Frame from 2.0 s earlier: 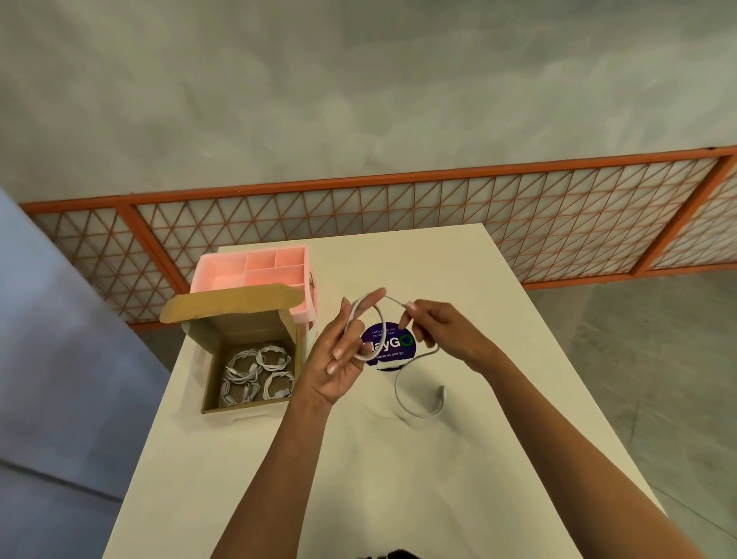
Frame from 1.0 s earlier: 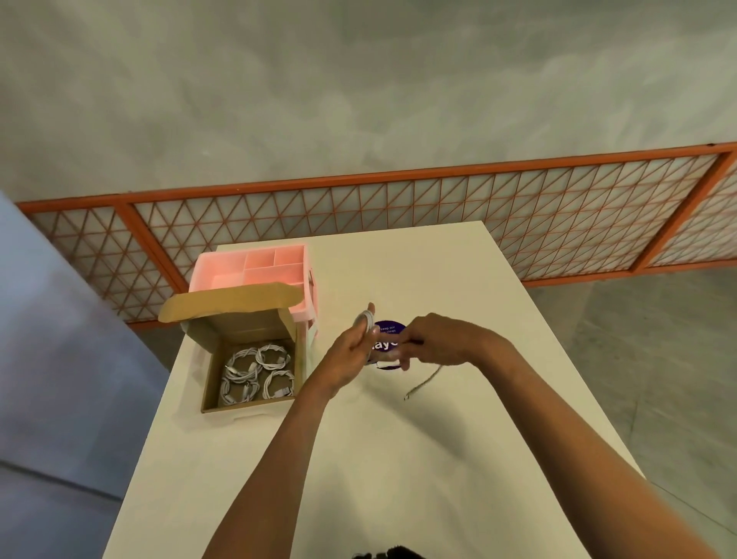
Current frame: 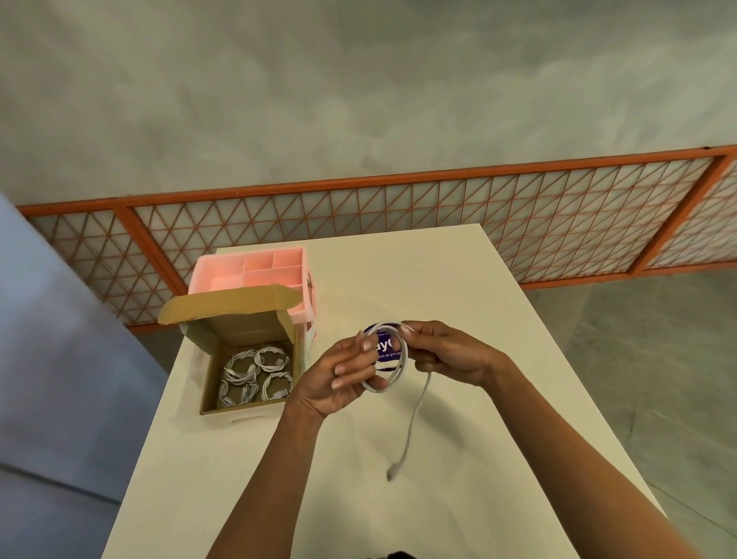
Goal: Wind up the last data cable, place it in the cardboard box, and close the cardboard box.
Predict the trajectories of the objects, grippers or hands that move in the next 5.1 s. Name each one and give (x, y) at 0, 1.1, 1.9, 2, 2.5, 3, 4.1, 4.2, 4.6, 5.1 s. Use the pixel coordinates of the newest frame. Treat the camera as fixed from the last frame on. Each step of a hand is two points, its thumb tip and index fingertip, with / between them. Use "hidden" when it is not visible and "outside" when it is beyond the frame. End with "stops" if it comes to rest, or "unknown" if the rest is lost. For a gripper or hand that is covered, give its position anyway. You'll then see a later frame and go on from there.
white data cable: (385, 357) (391, 337) (394, 343) (396, 343) (379, 342) (390, 343) (381, 346) stops
left hand: (377, 336)/(387, 349) (367, 310)/(375, 329) (367, 319)/(376, 345) (369, 319)/(377, 345) (354, 307)/(357, 337) (370, 308)/(366, 338) (374, 318)/(368, 341) (372, 317)/(365, 341) (366, 316)/(365, 341) (370, 329)/(381, 345)
right hand: (397, 327)/(380, 339) (404, 331)/(410, 338) (394, 314)/(418, 334) (394, 316)/(418, 336) (423, 326)/(411, 326) (421, 345)/(422, 349) (380, 344)/(379, 345) (388, 351)/(384, 345) (392, 344)/(396, 349) (400, 272)/(393, 280)

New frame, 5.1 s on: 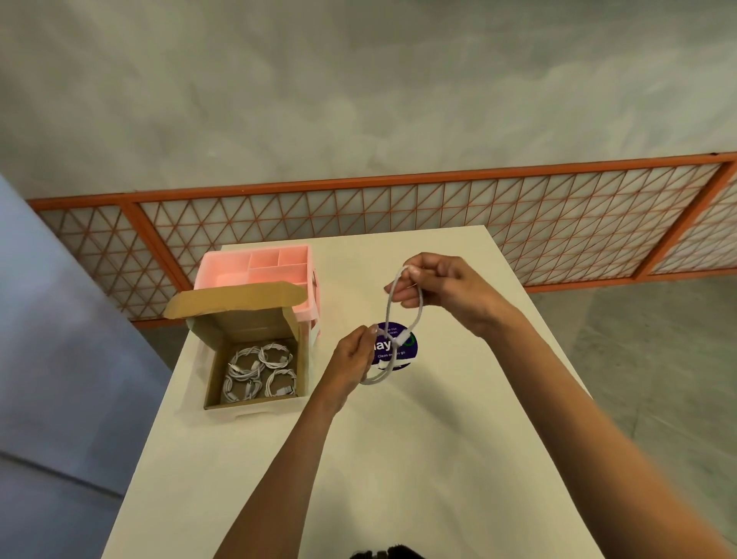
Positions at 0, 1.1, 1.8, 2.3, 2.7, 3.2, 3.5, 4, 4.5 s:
white data cable: (383, 346) (389, 336) (392, 347) (372, 335) (382, 338) (371, 336) (367, 335) (357, 335) (353, 334)
left hand: (375, 328)/(386, 343) (376, 304)/(384, 328) (401, 326)/(403, 324) (373, 313)/(377, 313) (383, 313)/(388, 317) (372, 313)/(373, 316) (368, 308)/(367, 315) (359, 315)/(357, 321) (349, 312)/(355, 316)
right hand: (407, 271)/(400, 279) (399, 328)/(407, 328) (414, 311)/(417, 320) (441, 294)/(424, 297) (422, 301)/(406, 302) (374, 330)/(369, 328) (379, 349)/(392, 336) (382, 304)/(372, 314) (427, 274)/(416, 281)

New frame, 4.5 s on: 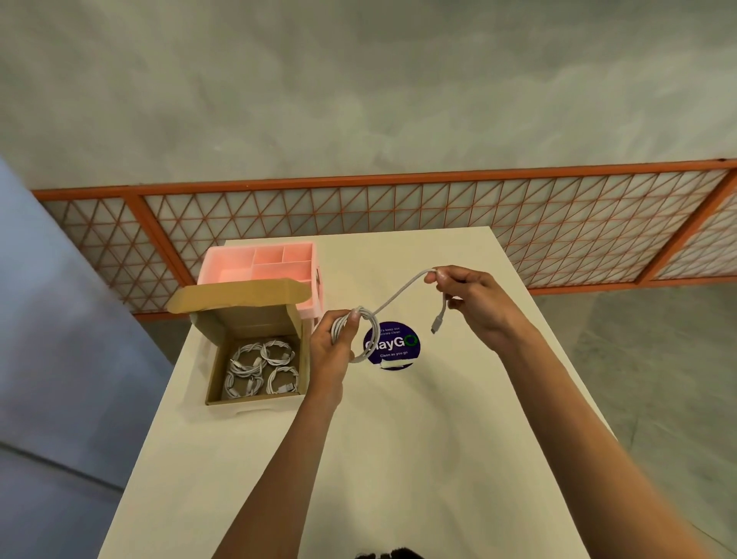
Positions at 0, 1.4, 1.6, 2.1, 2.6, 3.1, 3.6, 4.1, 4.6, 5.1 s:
white data cable: (358, 333) (389, 342) (389, 344) (388, 344) (384, 338) (357, 335) (347, 342) (368, 330) (372, 319) (376, 329)
left hand: (354, 311)/(360, 315) (397, 320)/(386, 336) (396, 322)/(394, 332) (395, 323)/(395, 329) (390, 315)/(388, 329) (359, 311)/(355, 327) (350, 319)/(345, 334) (342, 310)/(352, 330) (354, 299)/(354, 306) (384, 321)/(379, 304)
right hand: (434, 275)/(423, 281) (458, 274)/(445, 279) (444, 293)/(430, 299) (398, 326)/(382, 330) (383, 342)/(374, 341) (394, 370)/(380, 354) (408, 342)/(388, 341) (434, 292)/(426, 305) (448, 288)/(442, 296) (446, 301)/(435, 307)

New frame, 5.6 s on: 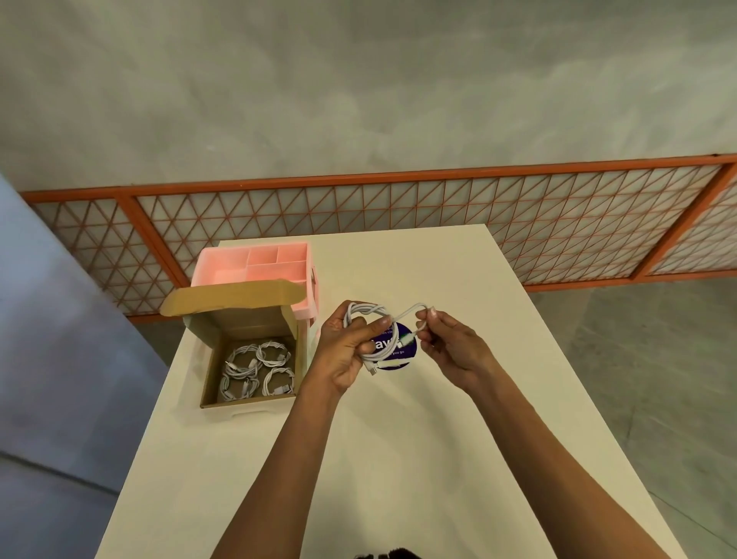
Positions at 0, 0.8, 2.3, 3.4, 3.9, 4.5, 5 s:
white data cable: (373, 331) (365, 332) (366, 326) (391, 321) (399, 332) (395, 332) (391, 330)
left hand: (387, 325)/(370, 314) (382, 323)/(364, 312) (387, 339)/(363, 318) (368, 295)/(366, 328) (402, 310)/(409, 307) (411, 314)/(408, 309) (405, 308)/(395, 306)
right hand: (427, 311)/(417, 316) (375, 342)/(375, 330) (412, 328)/(397, 329) (443, 300)/(432, 303) (443, 293)/(431, 300) (443, 293)/(430, 300) (410, 316)/(408, 312)

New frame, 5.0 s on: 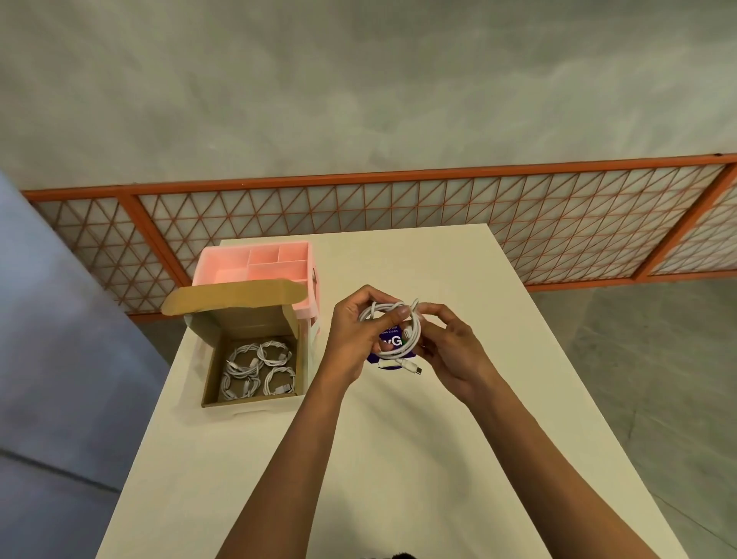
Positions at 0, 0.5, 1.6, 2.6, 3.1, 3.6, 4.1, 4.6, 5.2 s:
left hand: (406, 308)/(396, 306) (404, 309)/(393, 306) (393, 312)/(383, 308) (409, 323)/(395, 298) (392, 323)/(399, 334) (388, 319)/(398, 333) (393, 328)/(403, 334) stops
right hand: (411, 316)/(409, 312) (402, 338)/(398, 326) (407, 365)/(406, 364) (403, 343)/(401, 347) (408, 341)/(412, 332) (403, 342)/(417, 327) (412, 336)/(415, 330) (409, 338)/(405, 337) (413, 337)/(409, 340)

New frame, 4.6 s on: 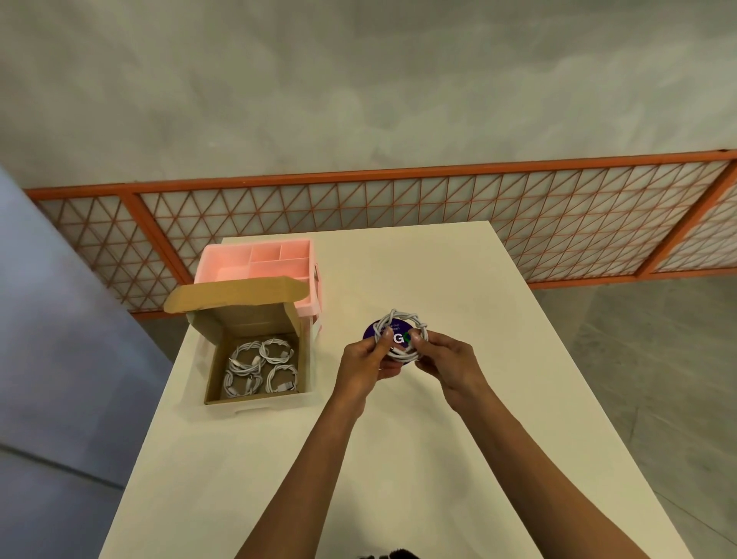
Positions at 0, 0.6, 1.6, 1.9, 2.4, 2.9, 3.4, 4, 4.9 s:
white data cable: (401, 335) (403, 335) (349, 354) (287, 366) (263, 356) (259, 354) (259, 354) hidden hidden
brown cardboard box: (248, 340) (248, 340) (248, 340) (248, 340) (248, 340) (248, 340) (245, 339) (249, 358) (255, 358)
left hand: (390, 331)/(398, 337) (393, 330)/(402, 334) (324, 348)/(333, 344) (264, 365)/(265, 366) (243, 362)/(243, 361) (206, 334)/(174, 330) (187, 332)/(171, 294) (221, 402)/(204, 376) (218, 383)/(220, 382)
right hand: (411, 336)/(408, 335) (416, 334)/(411, 338) (374, 358)/(377, 352) (322, 365)/(313, 361) (277, 365)/(272, 364) (283, 325)/(319, 303) (294, 316)/(278, 270) (276, 394)/(288, 339) (278, 373)/(287, 357)

